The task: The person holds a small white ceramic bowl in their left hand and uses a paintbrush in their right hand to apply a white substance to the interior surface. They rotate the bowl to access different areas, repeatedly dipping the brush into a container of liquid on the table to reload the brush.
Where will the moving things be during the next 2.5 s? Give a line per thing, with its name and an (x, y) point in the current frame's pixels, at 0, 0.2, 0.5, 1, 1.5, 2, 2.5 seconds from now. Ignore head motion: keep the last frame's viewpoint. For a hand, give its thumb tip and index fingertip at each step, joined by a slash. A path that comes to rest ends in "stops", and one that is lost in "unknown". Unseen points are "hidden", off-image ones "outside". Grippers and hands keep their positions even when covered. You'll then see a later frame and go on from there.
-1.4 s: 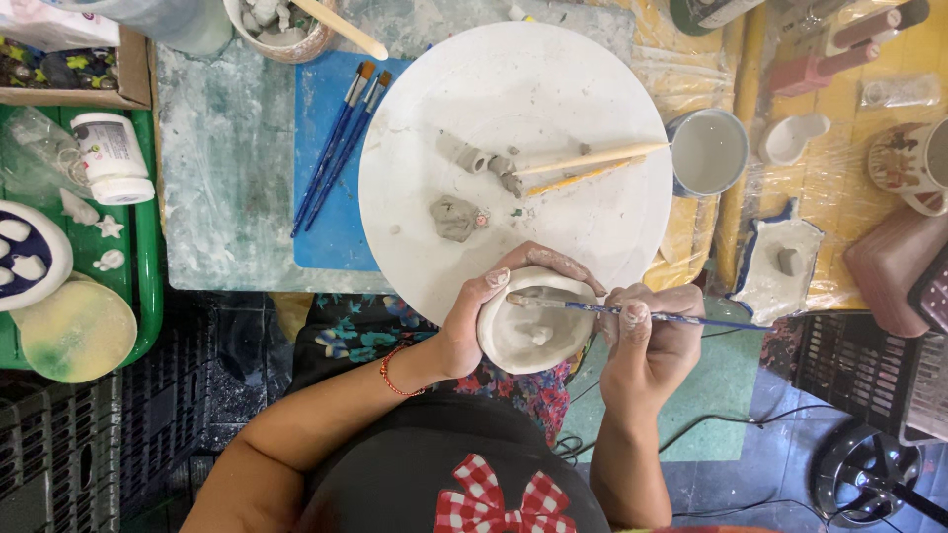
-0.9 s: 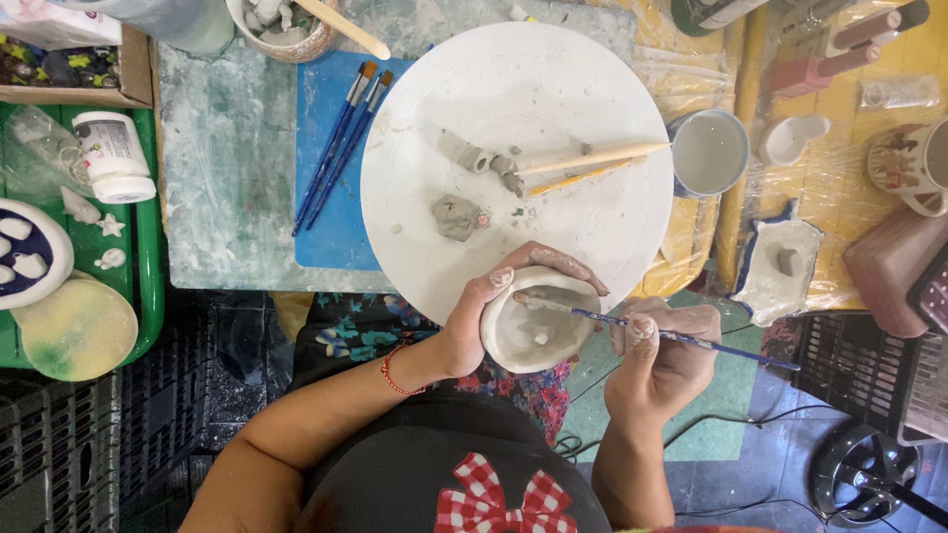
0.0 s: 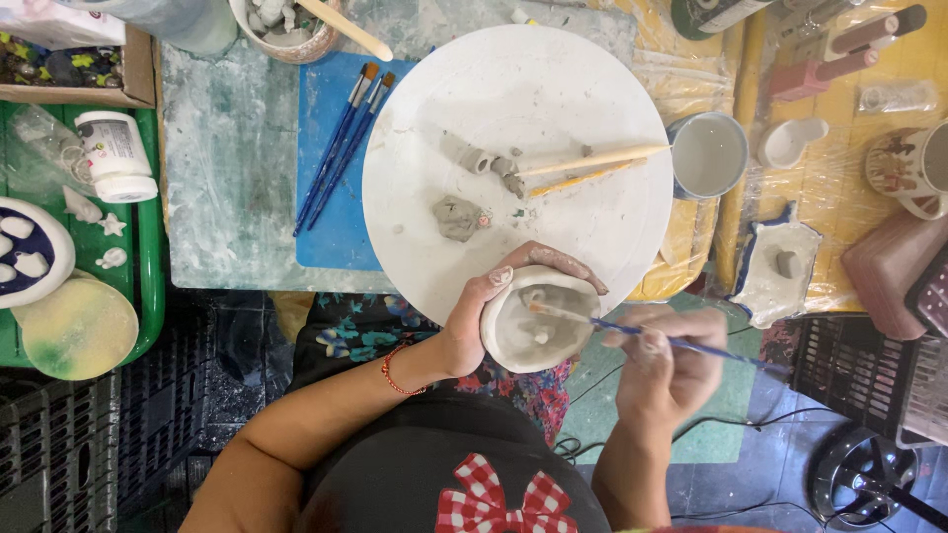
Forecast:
blue-handled paintbrush: (661, 338) (624, 318) (629, 313) (648, 365) (597, 422) (586, 421) (606, 417)
left hand: (503, 268)/(576, 279) (503, 268)/(576, 278) (505, 268)/(577, 277) (502, 265)/(573, 271) (503, 279)/(567, 258) stops
right hand: (655, 330)/(667, 324) (630, 316)/(636, 314) (627, 309)/(635, 312) (668, 374)/(666, 363) (576, 383)/(591, 382) (575, 397)/(585, 391) (602, 402)/(605, 406)

